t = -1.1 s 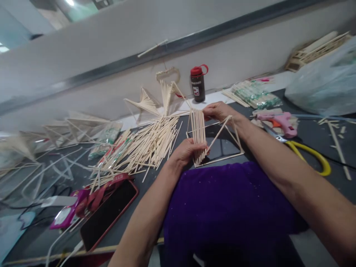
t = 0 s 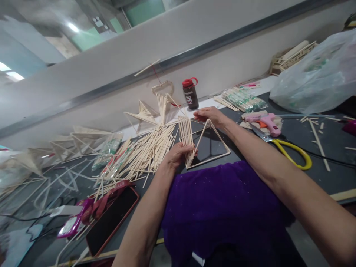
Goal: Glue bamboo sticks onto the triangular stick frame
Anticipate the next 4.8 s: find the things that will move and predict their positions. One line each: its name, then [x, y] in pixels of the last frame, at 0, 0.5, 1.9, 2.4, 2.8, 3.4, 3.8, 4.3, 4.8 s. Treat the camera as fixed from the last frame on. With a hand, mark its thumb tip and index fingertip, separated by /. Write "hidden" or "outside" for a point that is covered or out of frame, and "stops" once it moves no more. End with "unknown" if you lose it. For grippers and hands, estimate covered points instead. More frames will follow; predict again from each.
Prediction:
triangular bamboo stick frame: [199, 142] [196, 142] [195, 140] [192, 138] [194, 138] [195, 139] [194, 137] [190, 135] [190, 135]
pink hot glue gun: [264, 122] [264, 122] [264, 122] [264, 122] [261, 117] [276, 105] [270, 94] [252, 96] [235, 147]
left hand: [195, 149]/[194, 148] [194, 149]/[193, 149] [194, 146]/[193, 146] [194, 143]/[193, 142] [196, 144]/[195, 143] [196, 144]/[195, 144] [199, 143]/[197, 144] [198, 140]/[196, 140] [201, 137]/[198, 138]
right hand: [196, 114]/[194, 115] [197, 113]/[200, 118] [233, 49]/[241, 64] [221, 102]/[225, 105] [264, 111]/[266, 114] [275, 111]/[278, 116] [275, 104]/[275, 107] [255, 114]/[246, 109] [231, 161]/[227, 162]

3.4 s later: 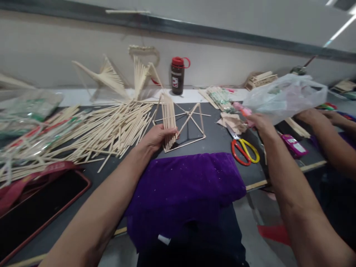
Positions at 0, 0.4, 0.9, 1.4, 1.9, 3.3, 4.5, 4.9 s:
triangular bamboo stick frame: [177, 125] [177, 124] [173, 120] stops
pink hot glue gun: [245, 113] [245, 103] [237, 98] [209, 139] [209, 140] [196, 147] [194, 149] [203, 145]
left hand: [177, 131]/[175, 132] [181, 131]/[178, 132] [180, 127]/[177, 127] [183, 125]/[180, 125] stops
right hand: [244, 117]/[245, 122] [249, 111]/[248, 114] [240, 113]/[235, 107] [211, 151]/[205, 152] [210, 153]/[207, 155] [205, 159]/[200, 144] [205, 161]/[198, 145] [210, 157]/[207, 144]

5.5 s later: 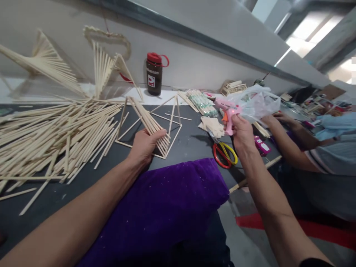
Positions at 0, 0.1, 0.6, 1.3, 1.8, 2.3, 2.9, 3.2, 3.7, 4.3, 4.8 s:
pink hot glue gun: [228, 111] [223, 116] [215, 124] [217, 127] stops
right hand: [230, 116]/[229, 117] [227, 118]/[226, 121] [220, 124]/[219, 125] [170, 138]/[170, 142] stops

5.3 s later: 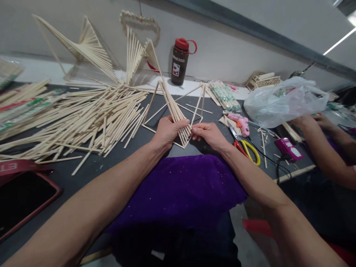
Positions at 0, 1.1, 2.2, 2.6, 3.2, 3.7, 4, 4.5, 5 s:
triangular bamboo stick frame: [176, 114] [186, 119] [179, 109] [179, 114] [194, 116] [186, 117] [187, 119] [187, 124] [187, 124]
single bamboo stick: [199, 108] [199, 108] [199, 108] [200, 115] [226, 87] [242, 42] outside [189, 99] [235, 68]
left hand: [191, 122]/[187, 123] [189, 124]/[185, 122] [164, 97]/[161, 95] [168, 95]/[160, 95] [183, 98]/[178, 97] [185, 99]/[181, 100] [183, 97]/[179, 97] [189, 59]/[179, 91] [224, 96]/[223, 102]
right hand: [191, 129]/[189, 133] [214, 113]/[210, 115] [187, 130]/[183, 133] [216, 114]/[212, 115] [226, 89]/[224, 93] [240, 60]/[234, 60] [285, 8]/[260, 14] [221, 88]/[214, 85] [253, 43]/[254, 25]

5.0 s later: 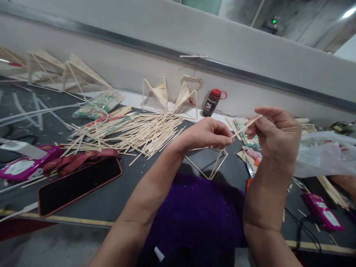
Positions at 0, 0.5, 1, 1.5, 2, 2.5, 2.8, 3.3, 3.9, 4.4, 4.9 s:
single bamboo stick: [246, 127] [234, 122] [231, 123] [227, 127] [212, 104] [238, 119] [241, 125] [225, 131] [208, 140] [206, 140] [205, 140]
left hand: [233, 144]/[233, 147] [219, 135]/[218, 138] [223, 133]/[220, 138] [236, 131]/[228, 136] [220, 110]/[216, 114] [234, 128]/[233, 132] [229, 136]/[228, 139] [212, 142]/[209, 149] [189, 147]/[190, 145] [190, 151]/[192, 149] [189, 149]/[192, 148]
right hand: [256, 119]/[256, 111] [245, 115]/[245, 112] [244, 114]/[239, 113] [251, 111]/[245, 110] [250, 117]/[250, 127] [249, 111]/[245, 108] [252, 116]/[254, 112] [246, 119]/[247, 118] [226, 126]/[229, 127] [222, 127]/[224, 129] [220, 128]/[222, 130]

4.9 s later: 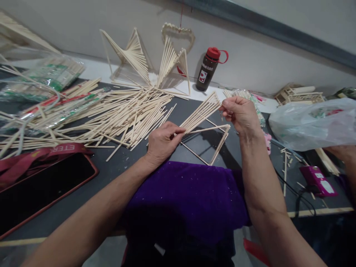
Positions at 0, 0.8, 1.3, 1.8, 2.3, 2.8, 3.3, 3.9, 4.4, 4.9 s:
left hand: [183, 133]/[187, 132] [185, 134]/[187, 134] [186, 132]/[185, 133] [185, 132]/[184, 134] [185, 133]/[185, 134] [185, 132]/[185, 134] [185, 132]/[185, 135] [186, 132]/[185, 135] [186, 133]/[185, 134] [181, 118]/[182, 121]
right hand: [222, 102]/[225, 105] [221, 104]/[223, 107] [224, 107]/[223, 109] [223, 107]/[220, 110] [222, 108]/[219, 111] [221, 108]/[219, 110] [220, 107]/[217, 107] stops

